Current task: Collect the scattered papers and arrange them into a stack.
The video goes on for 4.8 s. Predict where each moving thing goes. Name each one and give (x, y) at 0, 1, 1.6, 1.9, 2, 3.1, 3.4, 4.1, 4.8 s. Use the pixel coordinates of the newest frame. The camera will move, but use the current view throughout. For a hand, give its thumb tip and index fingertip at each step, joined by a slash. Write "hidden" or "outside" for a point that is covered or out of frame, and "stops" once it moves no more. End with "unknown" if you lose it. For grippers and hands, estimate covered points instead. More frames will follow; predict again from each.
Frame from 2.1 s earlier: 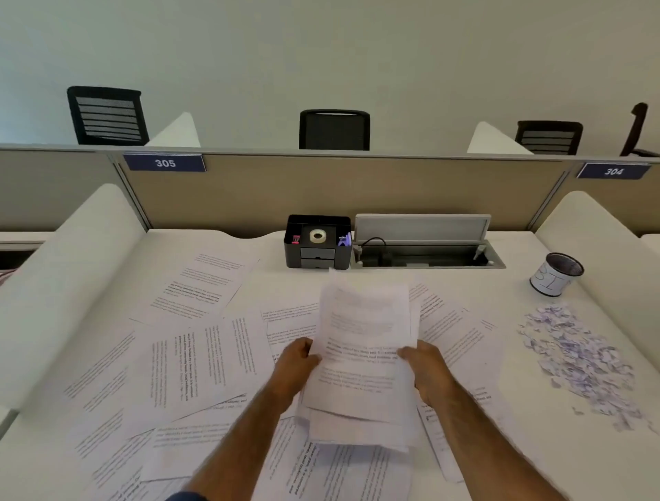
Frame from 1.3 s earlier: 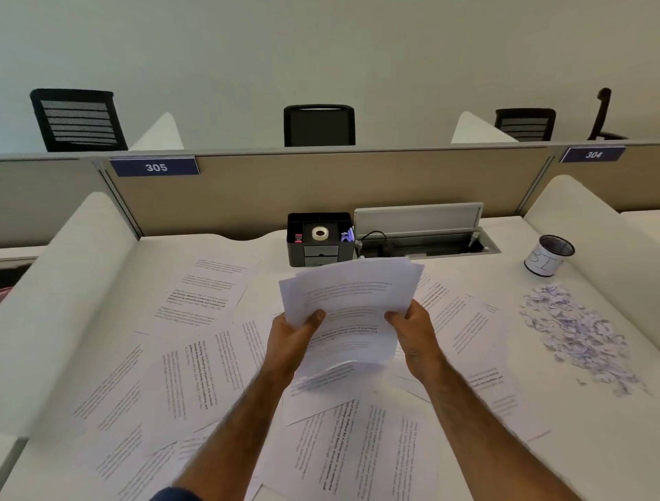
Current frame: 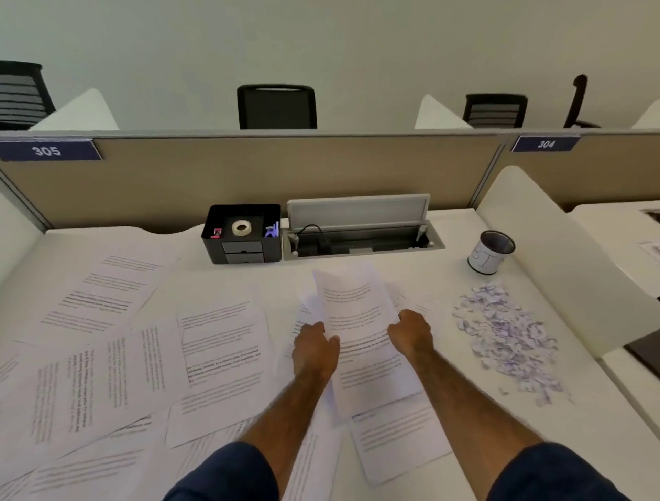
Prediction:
stack of printed papers: (363, 339) (360, 344) (361, 341) (355, 342) (355, 344) (353, 349) (352, 304) (362, 294) (354, 297)
printed paper sheet: (392, 424) (392, 424) (394, 416) (392, 419) (395, 419) (397, 425) (400, 378) (387, 340) (390, 355)
printed paper sheet: (397, 308) (397, 308) (387, 302) (382, 302) (383, 301) (367, 291) (384, 236) (311, 226) (301, 215)
left hand: (338, 335)/(330, 330) (346, 342)/(296, 324) (324, 316)/(297, 319) (316, 324)/(310, 332) (317, 323)/(320, 336) (322, 344)/(319, 342) (327, 318)/(325, 308) (336, 290)/(321, 265) (264, 235)/(256, 227)
right hand: (395, 328)/(398, 323) (401, 333)/(414, 325) (391, 337)/(403, 319) (387, 335)/(396, 319) (390, 334)/(398, 320) (382, 338)/(383, 338) (389, 312)/(390, 306) (387, 284)/(391, 265) (384, 297)/(382, 280)

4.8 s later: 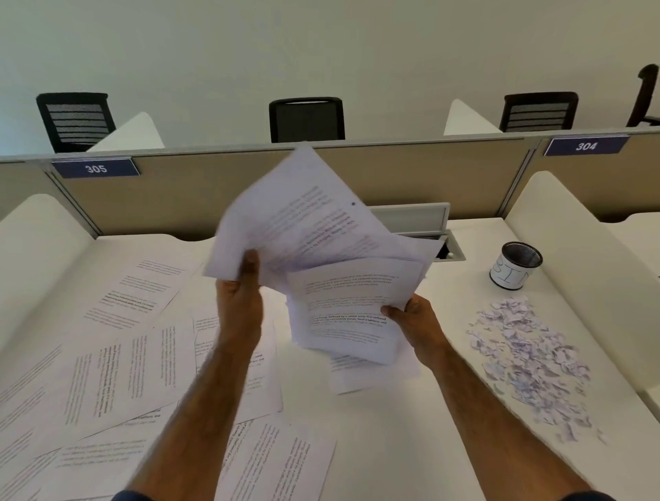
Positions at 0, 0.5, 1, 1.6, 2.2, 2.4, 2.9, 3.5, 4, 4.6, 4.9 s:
stack of printed papers: (351, 308) (392, 269) (353, 297) (340, 366) (314, 278) (300, 271) (294, 280) (332, 266) (344, 298) (349, 258) (346, 253)
printed paper sheet: (373, 370) (391, 373) (382, 399) (374, 452) (363, 367) (358, 360) (352, 371) hidden hidden hidden hidden
printed paper sheet: (299, 225) (230, 314) (277, 355) (283, 376) hidden hidden hidden hidden hidden hidden hidden
left hand: (249, 245)/(247, 238) (186, 290)/(182, 288) (273, 301)/(272, 304) (298, 330)/(298, 329) (286, 275)/(285, 265) (270, 269)/(267, 258) (265, 282)/(261, 267) (298, 275)/(296, 260) (309, 282)/(312, 279) (306, 259)/(309, 256) (308, 275)/(315, 270)
right hand: (381, 310)/(379, 292) (416, 284)/(418, 267) (378, 307)/(374, 293) (363, 343)/(359, 337) (360, 295)/(360, 277) (369, 309)/(367, 301) (380, 311)/(378, 316) (360, 283)/(358, 273) (376, 280)/(377, 267) (371, 281)/(366, 270) (369, 281)/(364, 278)

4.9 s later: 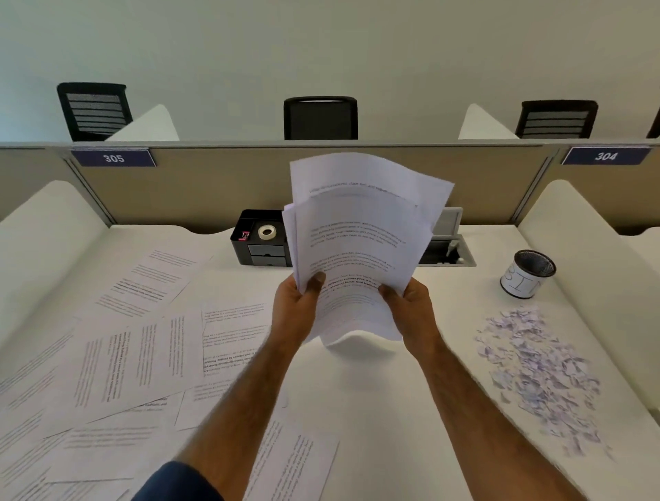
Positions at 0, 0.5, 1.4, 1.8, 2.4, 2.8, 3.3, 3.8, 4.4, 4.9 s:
stack of printed papers: (359, 253) (364, 294) (350, 308) (350, 307) (354, 302) (354, 313) (276, 336) (149, 377) (132, 380) (124, 379)
left hand: (320, 273)/(328, 268) (334, 291)/(335, 285) (325, 287)/(316, 276) (297, 251)/(311, 275) (321, 303)/(323, 296) (326, 324)/(324, 313) (243, 332)/(242, 329) (118, 353)/(122, 349) (127, 344)/(132, 327) (123, 343)/(125, 314)
right hand: (380, 282)/(376, 279) (382, 291)/(383, 282) (386, 306)/(395, 284) (383, 297)/(392, 278) (388, 305)/(385, 295) (383, 326)/(379, 302) (321, 347)/(313, 342) (177, 394)/(172, 384) (121, 416)/(118, 411) (122, 418)/(122, 408)

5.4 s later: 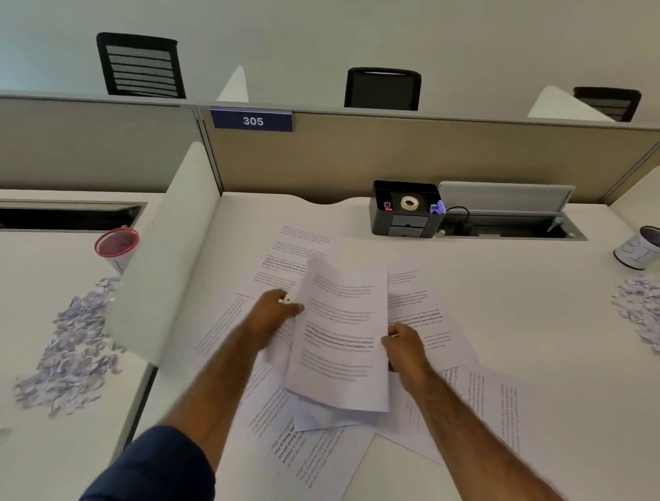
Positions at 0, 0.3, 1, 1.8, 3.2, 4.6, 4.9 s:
stack of printed papers: (340, 336) (351, 352) (350, 351) (346, 301) (424, 313) (473, 399) (483, 428)
left hand: (304, 311)/(296, 307) (311, 347)/(299, 342) (313, 330)/(305, 332) (312, 304)/(314, 294) (404, 300)/(384, 295) (426, 385)/(421, 374) (448, 427)/(425, 418)
right hand: (385, 345)/(378, 341) (395, 341)/(389, 339) (390, 347)/(383, 347) (419, 302)/(411, 315) (446, 297)/(447, 302) (500, 381)/(495, 371) (515, 394)/(508, 380)

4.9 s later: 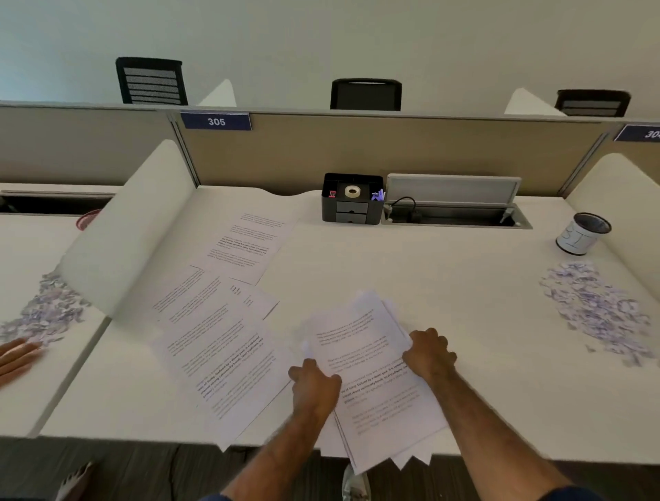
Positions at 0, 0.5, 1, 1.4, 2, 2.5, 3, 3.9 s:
stack of printed papers: (373, 379) (382, 357) (385, 342) (388, 331) (389, 283) (395, 240) (381, 252) (379, 254)
left hand: (335, 373)/(321, 366) (362, 345)/(341, 335) (354, 323)/(339, 318) (336, 331)/(331, 318) (345, 273)/(346, 288) (365, 242)/(356, 228) (360, 242)/(355, 235) (351, 216)/(349, 220)
right hand: (410, 352)/(410, 343) (412, 343)/(420, 337) (415, 326)/(412, 329) (409, 313)/(405, 319) (420, 292)/(411, 282) (416, 251)/(417, 238) (404, 244)/(411, 226) (406, 244)/(411, 229)

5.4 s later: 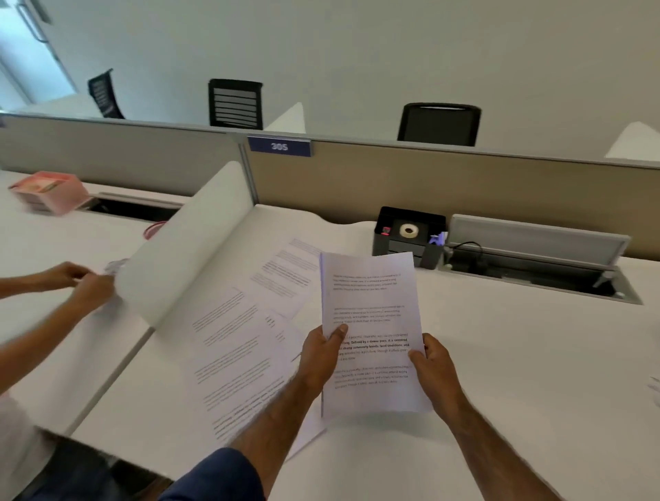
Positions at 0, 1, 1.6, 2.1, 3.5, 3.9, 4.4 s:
stack of printed papers: (371, 333) (243, 385) (243, 379) (252, 309) (304, 275) (298, 275) (261, 315)
printed paper sheet: (287, 274) (287, 274) (287, 274) hidden (286, 238) (274, 243) hidden
printed paper sheet: (247, 393) (247, 393) (199, 462) (173, 374) (273, 297) (267, 299) (248, 349)
left hand: (344, 326)/(349, 326) (210, 382)/(195, 375) (200, 375)/(205, 368) (212, 283)/(219, 285) (291, 267)/(269, 258) (263, 264)/(262, 262) (224, 325)/(223, 326)
right hand: (415, 356)/(404, 343) (280, 375)/(290, 362) (282, 376)/(287, 372) (281, 335)/(285, 325) (317, 280)/(316, 278) (323, 290)/(319, 283) (301, 306)/(297, 304)

